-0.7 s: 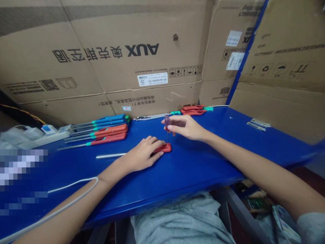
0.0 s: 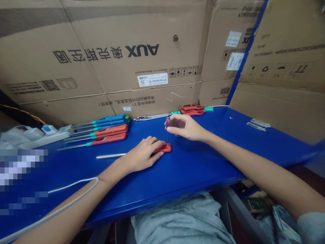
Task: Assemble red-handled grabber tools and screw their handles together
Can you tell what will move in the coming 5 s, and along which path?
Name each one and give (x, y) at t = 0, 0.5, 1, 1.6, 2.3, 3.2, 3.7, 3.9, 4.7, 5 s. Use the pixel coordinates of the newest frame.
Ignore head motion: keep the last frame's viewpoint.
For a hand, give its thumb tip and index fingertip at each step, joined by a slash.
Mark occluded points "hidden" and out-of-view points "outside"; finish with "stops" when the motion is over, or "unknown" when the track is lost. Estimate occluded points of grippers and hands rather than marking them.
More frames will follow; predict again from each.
right hand: (166, 130)/(167, 127) (168, 129)/(163, 116) stops

